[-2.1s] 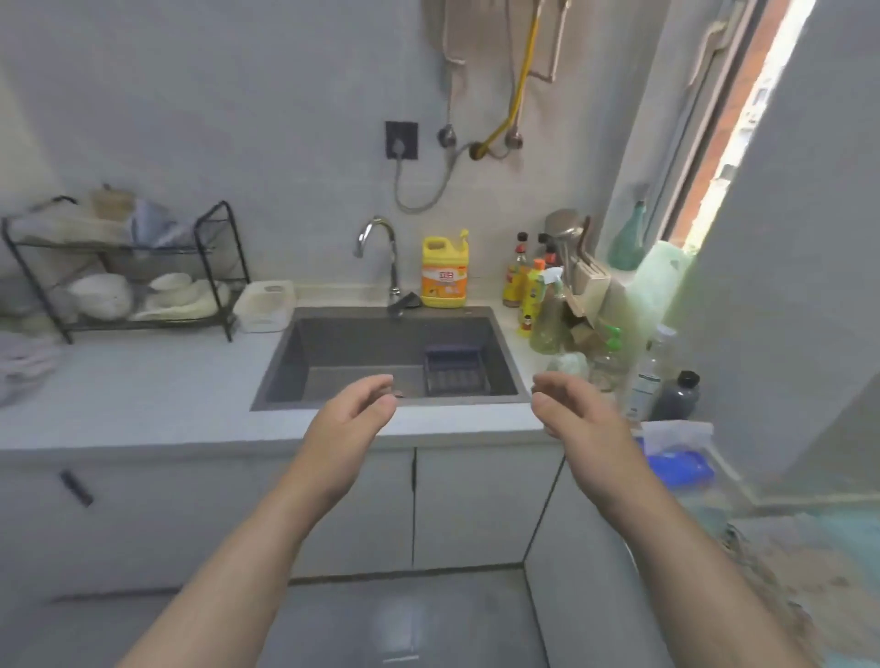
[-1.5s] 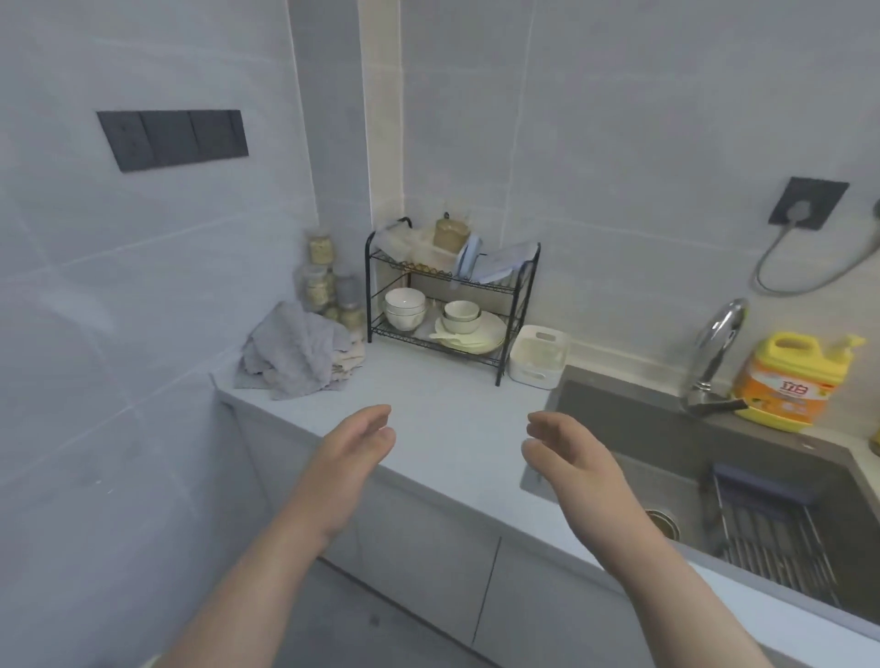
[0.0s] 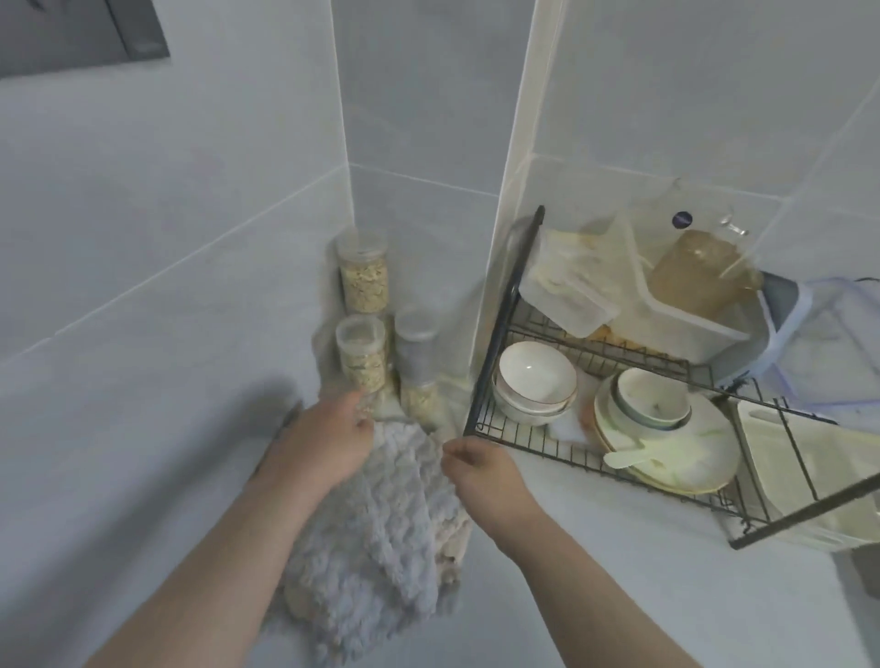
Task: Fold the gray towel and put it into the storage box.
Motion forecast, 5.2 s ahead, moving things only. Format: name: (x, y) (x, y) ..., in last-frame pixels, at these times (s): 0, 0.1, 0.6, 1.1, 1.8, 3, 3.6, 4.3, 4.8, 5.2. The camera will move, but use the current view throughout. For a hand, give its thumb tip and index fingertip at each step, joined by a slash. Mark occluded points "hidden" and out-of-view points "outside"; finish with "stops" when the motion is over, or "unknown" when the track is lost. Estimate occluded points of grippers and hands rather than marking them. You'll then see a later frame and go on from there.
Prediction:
gray textured towel: (374, 530) (376, 527) (372, 529) (363, 560) outside outside (603, 661) (589, 613) outside outside
left hand: (364, 414)/(368, 395) (362, 424)/(356, 426) (319, 446)/(326, 439) (315, 475)/(320, 470) outside outside outside/(565, 624) (530, 506)/(541, 514) (529, 572)/(532, 587) outside
right hand: (450, 467)/(452, 483) (439, 479)/(427, 491) (396, 467)/(407, 470) (392, 518)/(394, 528) outside outside outside/(697, 659) (719, 578)/(701, 576) outside outside

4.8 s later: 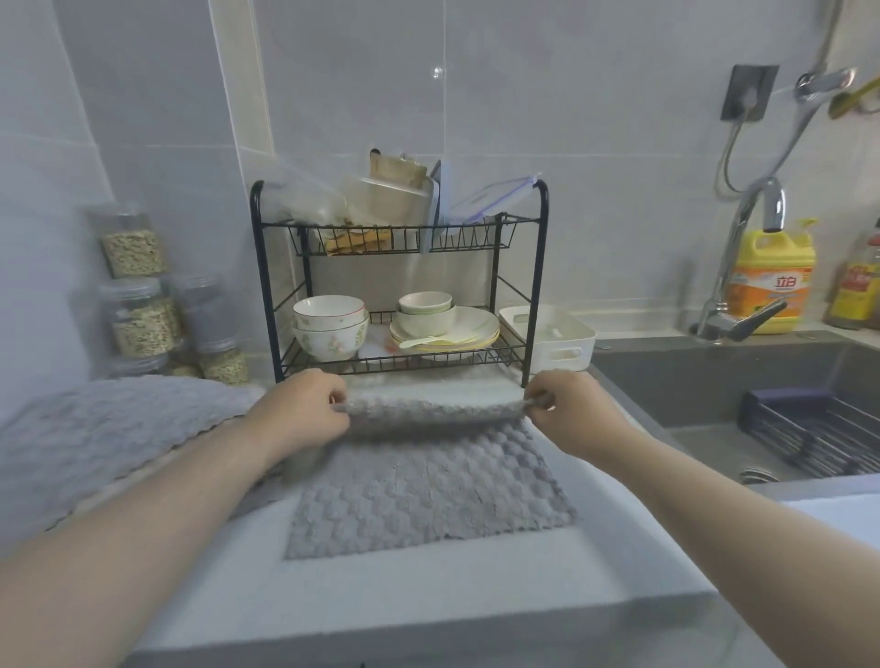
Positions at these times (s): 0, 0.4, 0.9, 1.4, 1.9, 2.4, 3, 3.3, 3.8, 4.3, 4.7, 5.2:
gray textured towel: (432, 475) (446, 492) (432, 493) (430, 493) (426, 486) (460, 478) (412, 486) (392, 484) (404, 476) stops
left hand: (338, 415)/(339, 414) (327, 516)/(346, 496) (288, 521)/(314, 526) (301, 516)/(301, 518) (376, 499)/(364, 450) (357, 498)/(355, 462) (369, 501)/(360, 455) (358, 513)/(381, 446) (370, 487)/(362, 494) (372, 494)/(363, 497) (362, 500)/(384, 481) (380, 491)/(397, 453)
right hand: (536, 403)/(529, 405) (555, 500)/(546, 494) (558, 505)/(567, 517) (552, 516)/(565, 538) (476, 478)/(490, 454) (567, 443)/(577, 427) (403, 419)/(393, 385) (391, 443)/(391, 420) (446, 493)/(461, 481) (472, 488)/(478, 507) (476, 490)/(463, 459) (442, 466)/(433, 439)

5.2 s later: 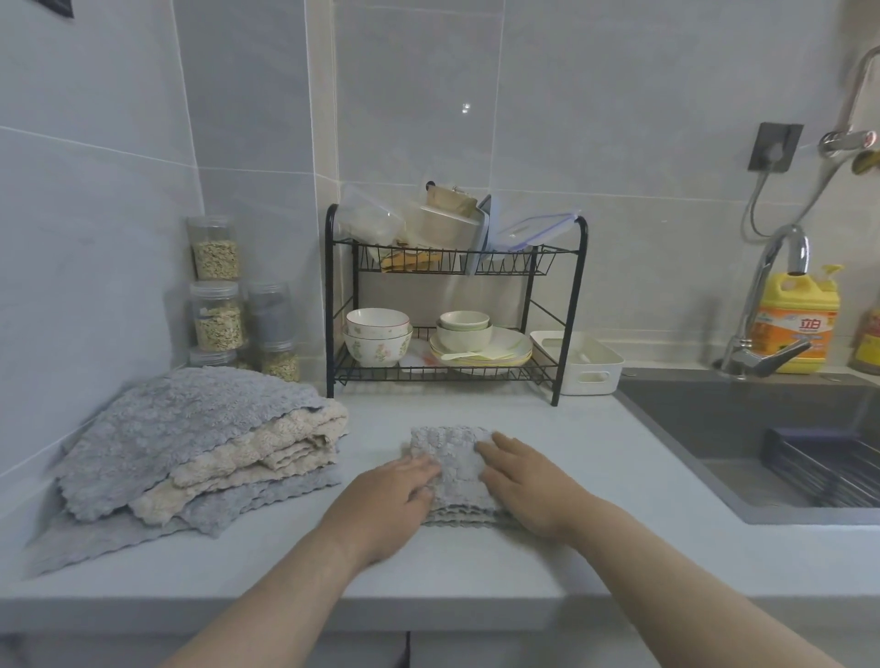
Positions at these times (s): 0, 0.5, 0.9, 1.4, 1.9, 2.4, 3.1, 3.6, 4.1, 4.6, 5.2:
gray textured towel: (457, 474) (462, 473) (483, 484) (482, 450) (482, 450) (482, 467) (484, 454) (478, 379) (508, 248) (791, 142) hidden
left hand: (431, 482)/(445, 451) (439, 484)/(438, 442) (465, 473)/(468, 457) (456, 454)/(453, 445) (444, 456)/(459, 429) (450, 423)/(453, 451) (447, 463)/(444, 438) (451, 376)/(453, 371) (476, 253)/(476, 242) (724, 160)/(725, 151) outside
right hand: (486, 465)/(476, 442) (490, 472)/(521, 486) (516, 475)/(497, 438) (516, 463)/(506, 443) (520, 461)/(508, 429) (533, 427)/(514, 453) (514, 461)/(521, 433) (502, 382)/(509, 369) (546, 261)/(546, 248) (865, 161)/(879, 110) unknown

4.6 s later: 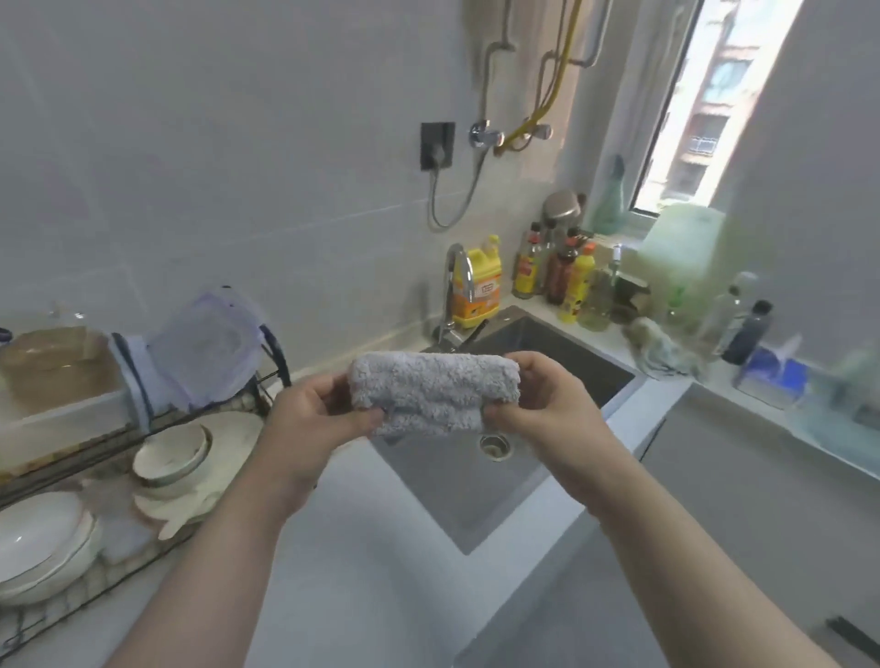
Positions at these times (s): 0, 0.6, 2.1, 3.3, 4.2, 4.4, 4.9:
gray textured towel: (433, 393) outside outside outside outside outside outside
left hand: (384, 423)/(385, 379) (854, 356)/outside outside outside outside outside outside
right hand: (484, 420)/(487, 376) outside outside outside outside outside outside

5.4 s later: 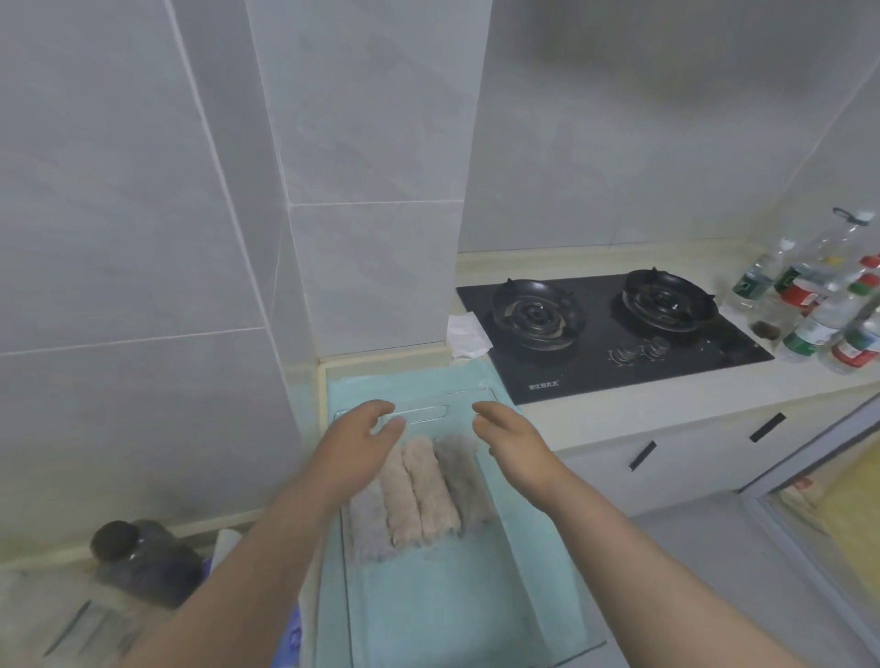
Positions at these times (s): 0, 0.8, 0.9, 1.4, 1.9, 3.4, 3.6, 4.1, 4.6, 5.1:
left hand: (400, 415)/(396, 404) outside/(517, 662) outside unknown
right hand: (477, 418)/(471, 402) (623, 518)/(575, 496) (648, 642)/(585, 609) unknown

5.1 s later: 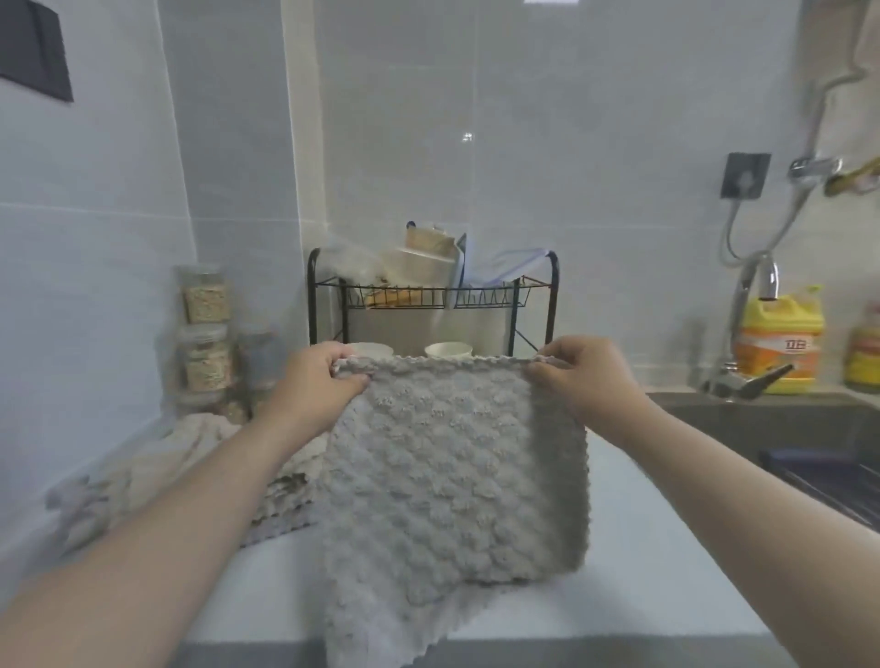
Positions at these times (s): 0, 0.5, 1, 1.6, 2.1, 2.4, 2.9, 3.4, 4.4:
gray textured towel: (454, 475) (454, 530) (439, 515) (452, 521) (457, 528) (457, 527) (458, 508) (459, 534) (448, 535)
left hand: (371, 371)/(366, 361) (430, 505)/(434, 482) (421, 507)/(409, 477) (419, 518)/(413, 475) (391, 436)/(390, 433) (382, 441)/(386, 439) (363, 434)/(370, 434) (338, 528)/(349, 524) (420, 549)/(413, 489)
right hand: (523, 363)/(532, 369) (511, 461)/(506, 474) (494, 559)/(502, 570) (495, 528)/(493, 495) (523, 444)/(522, 447) (528, 443)/(520, 447) (563, 445)/(556, 443) (583, 540)/(581, 537) (476, 538)/(489, 499)

